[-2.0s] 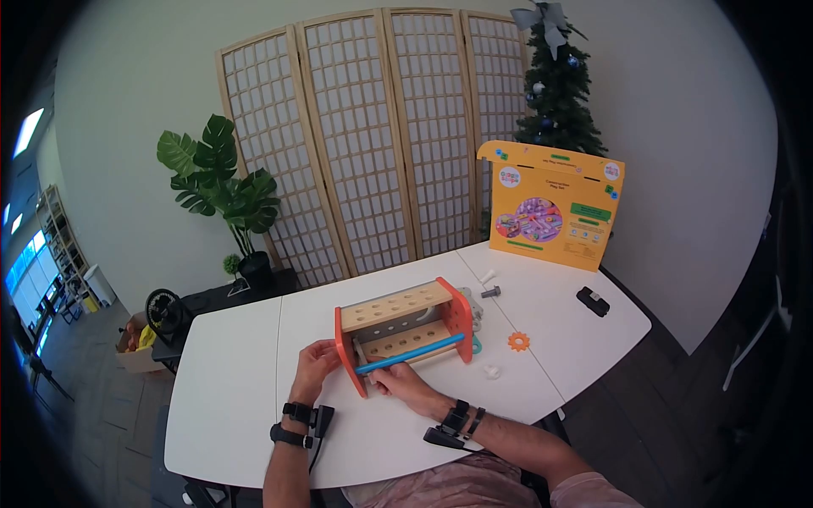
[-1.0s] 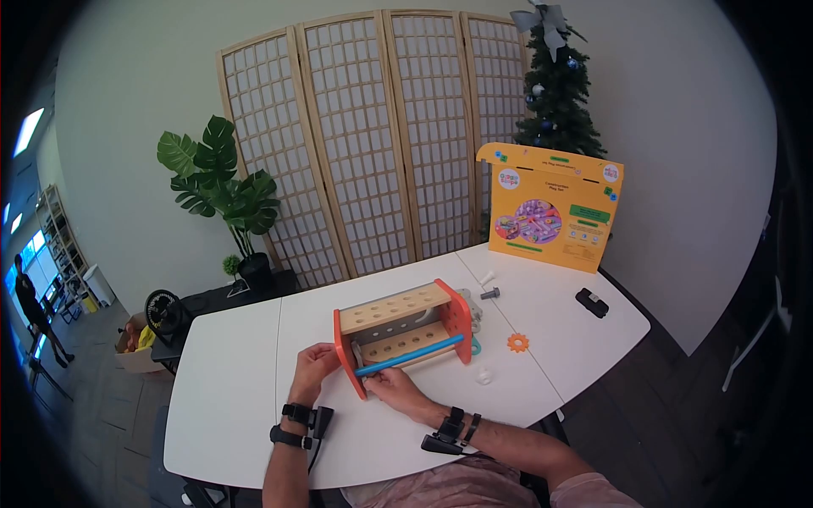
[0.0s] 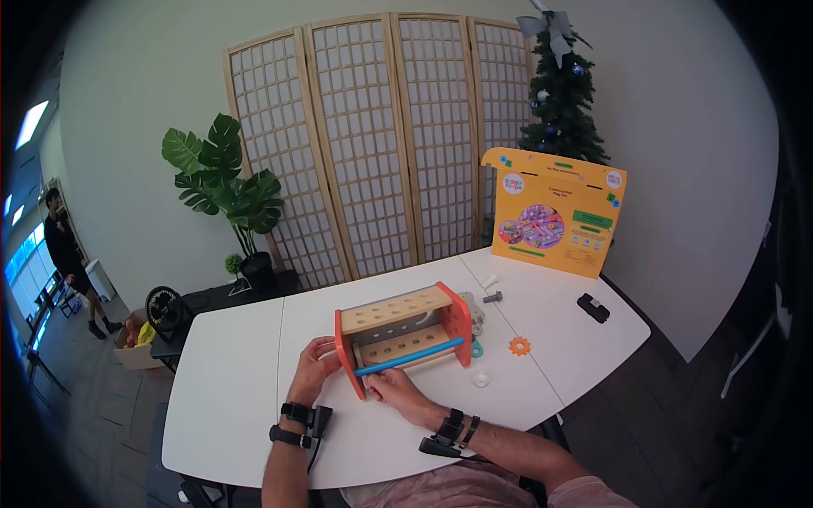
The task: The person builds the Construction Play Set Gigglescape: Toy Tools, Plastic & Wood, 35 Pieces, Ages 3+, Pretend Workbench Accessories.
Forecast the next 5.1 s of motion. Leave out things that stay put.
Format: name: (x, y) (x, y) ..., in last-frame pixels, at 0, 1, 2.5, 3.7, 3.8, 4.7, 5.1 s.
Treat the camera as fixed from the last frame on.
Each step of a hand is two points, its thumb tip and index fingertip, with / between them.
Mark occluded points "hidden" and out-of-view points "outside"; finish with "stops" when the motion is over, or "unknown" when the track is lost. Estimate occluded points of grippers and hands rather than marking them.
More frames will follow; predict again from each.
gray toy wrench: (361, 363) (361, 364) (396, 414) (393, 421) (393, 423) (412, 431) (410, 429)
gray toy nut: hidden hidden (478, 330) (482, 329) (487, 319) (420, 405) (416, 402)
left hand: (339, 350)/(336, 338) (341, 352)/(338, 340) (403, 418)/(409, 413) (390, 429)/(406, 425) (391, 431)/(407, 426) (410, 437)/(419, 427) (410, 433)/(421, 426)
right hand: (364, 375)/(360, 379) (365, 375)/(362, 379) (432, 426)/(401, 417) (484, 336)/(477, 328) (489, 326)/(483, 318) (424, 416)/(421, 388) (469, 346)/(465, 326)

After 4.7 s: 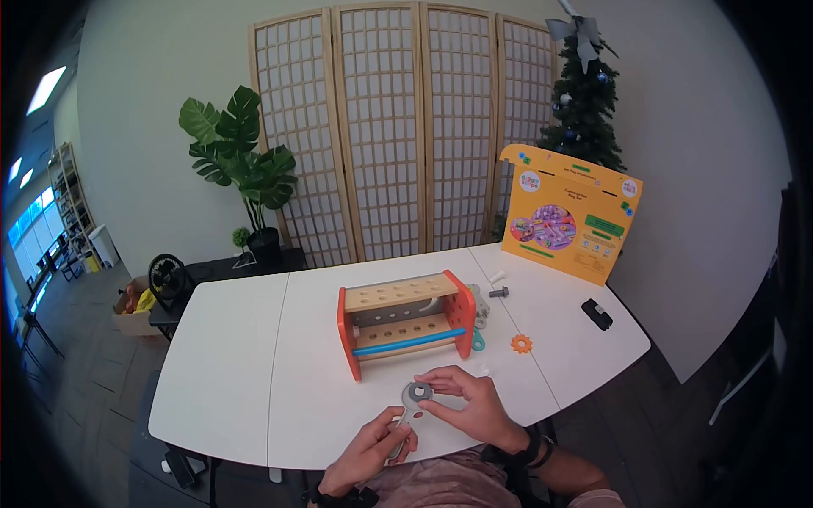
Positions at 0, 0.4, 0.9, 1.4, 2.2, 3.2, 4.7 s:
gray toy wrench: (408, 418) (406, 415) (412, 362) (425, 330) (426, 322) stops
gray toy nut: (419, 391) (415, 388) (413, 335) (420, 308) hidden hidden hidden
gray toy bolt: (499, 292) (499, 292) (498, 294) (500, 297) (436, 251) (412, 279) (414, 283)
left hand: (405, 423)/(414, 414) (405, 420)/(417, 413) (412, 372)/(423, 359) (428, 333)/(435, 326) (431, 319)/(436, 315) (425, 308)/(433, 302) (425, 313)/(432, 310)
right hand: (422, 403)/(422, 374) (474, 336)/(472, 314) (510, 295)/(498, 285) (507, 298)/(502, 291) (444, 241)/(441, 230) (417, 277)/(407, 265) (411, 279)/(416, 269)

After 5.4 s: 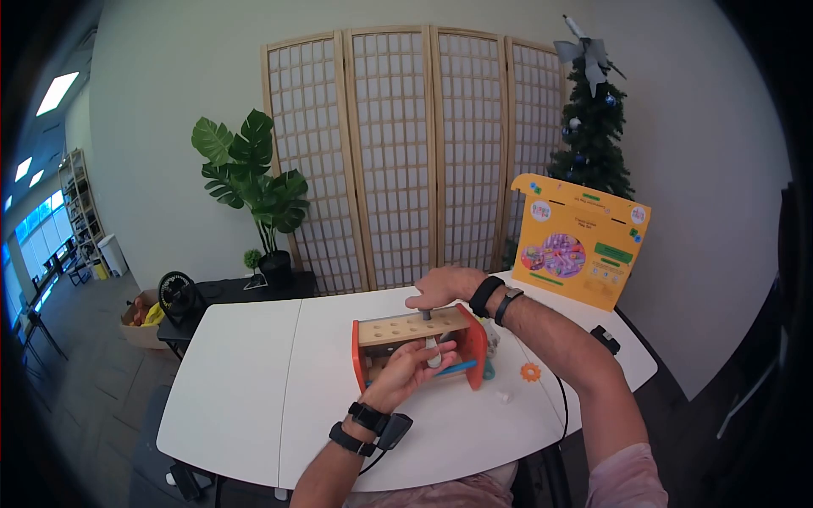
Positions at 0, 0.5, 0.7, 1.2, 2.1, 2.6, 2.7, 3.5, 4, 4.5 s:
right hand: (410, 300)/(430, 296) (414, 301)/(435, 297) (414, 306)/(432, 303) (414, 306)/(430, 304) (415, 310)/(431, 304) (413, 310)/(432, 306) (414, 308)/(434, 302) (416, 310)/(436, 306) stops

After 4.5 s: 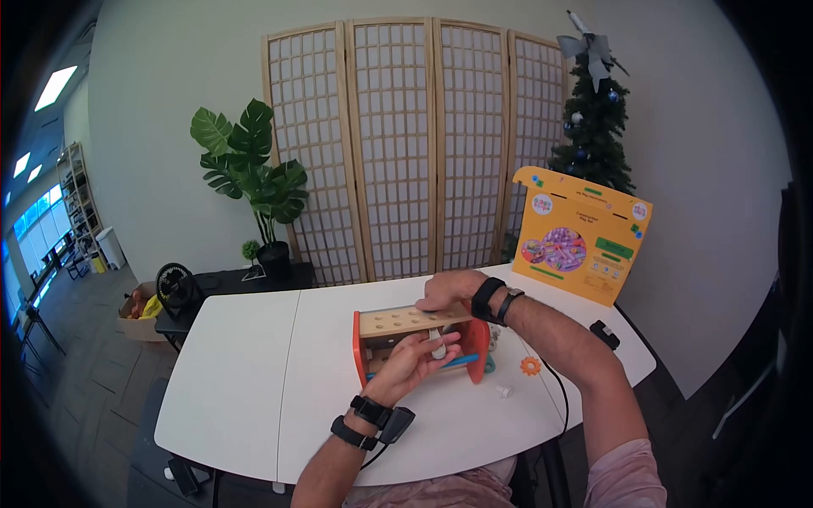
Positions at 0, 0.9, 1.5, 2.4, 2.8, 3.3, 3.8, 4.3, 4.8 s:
wooden toy workbench with orange ends: (419, 343) (419, 343) (419, 343) (419, 343) (420, 345) (415, 359) (407, 366) (403, 351) (404, 350)
gray toy wrench: (437, 342) (439, 353) (460, 405) (562, 351) (565, 357) stops
gray toy bolt: (428, 310) (430, 309) (430, 309) (430, 309) (431, 310) (435, 359) (431, 385) (425, 367) (426, 368)
left hand: (439, 335)/(447, 328) (444, 355)/(454, 349) (447, 424)/(460, 415) (345, 335)/(340, 334) (358, 332)/(361, 351) (357, 407)/(350, 372) (357, 414)/(350, 387) (353, 397)/(347, 373) (340, 402)/(332, 391)
right hand: (415, 305)/(438, 303) (418, 299)/(443, 297) (463, 420)/(450, 406) (557, 350)/(566, 342) (478, 310)/(474, 335) (477, 397)/(476, 353) (468, 396)/(464, 358) (459, 378)/(457, 341) (538, 349)/(531, 336)

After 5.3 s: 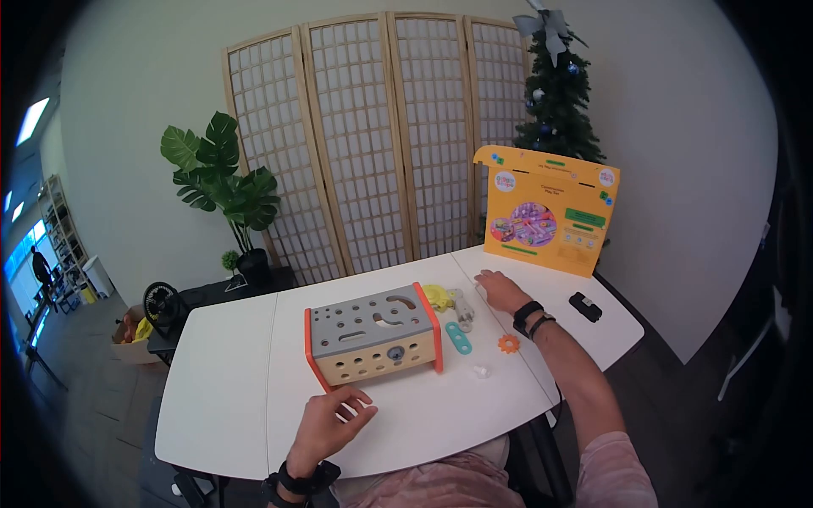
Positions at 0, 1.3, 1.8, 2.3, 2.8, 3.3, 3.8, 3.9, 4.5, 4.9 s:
white toy bolt: hidden (518, 309) (533, 315) (398, 387) (368, 381) (363, 375) (362, 370) (362, 369) (363, 364) (363, 362)
orange toy gear: (509, 344) (526, 352) (480, 356) (355, 378) (357, 368) (358, 364) (360, 360) stops
left hand: (374, 409)/(365, 403) (518, 347)/(515, 338) (479, 363)/(473, 350) (349, 382)/(346, 364) (351, 374)/(340, 362) (324, 365)/(318, 351) (327, 361)/(331, 337) stops
right hand: (490, 287)/(476, 278) (523, 311)/(511, 300) (541, 329)/(532, 313) (412, 399)/(398, 385) (375, 392)/(364, 378) (365, 382)/(357, 368) (361, 374)/(377, 330) (365, 372)/(380, 324) (365, 366)/(373, 325) (366, 365)/(373, 324)

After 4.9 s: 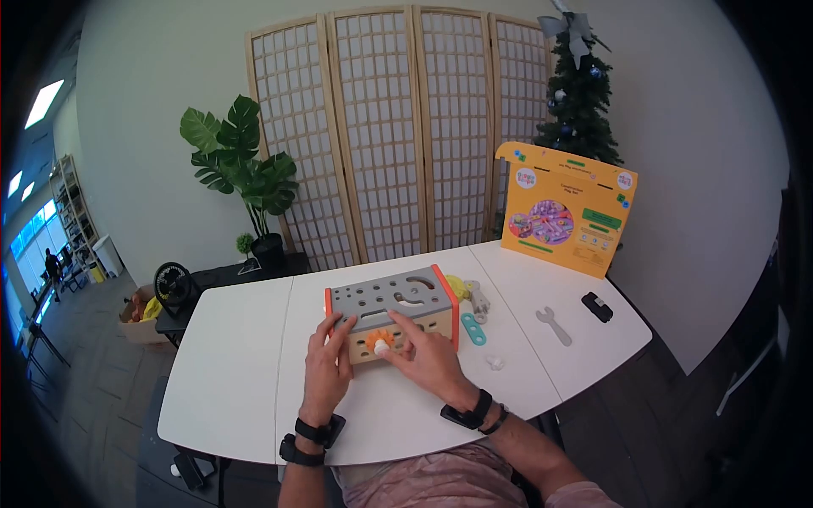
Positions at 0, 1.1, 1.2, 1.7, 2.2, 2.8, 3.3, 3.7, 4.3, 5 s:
white toy bolt: (494, 362) (494, 362) (494, 362) (495, 360) (474, 302) (425, 288) stops
left hand: (346, 342)/(354, 318) (336, 334)/(344, 313) (337, 334)/(345, 313) (336, 333)/(337, 308) (336, 335)/(335, 315) stops
right hand: (385, 350)/(395, 308) (514, 347)/(513, 341) (512, 351)/(511, 342) (498, 368)/(503, 355) (482, 305)/(482, 292) (427, 288)/(424, 280) (421, 293)/(428, 281) (427, 294)/(429, 282) (428, 296)/(427, 285) (428, 294)/(428, 278)

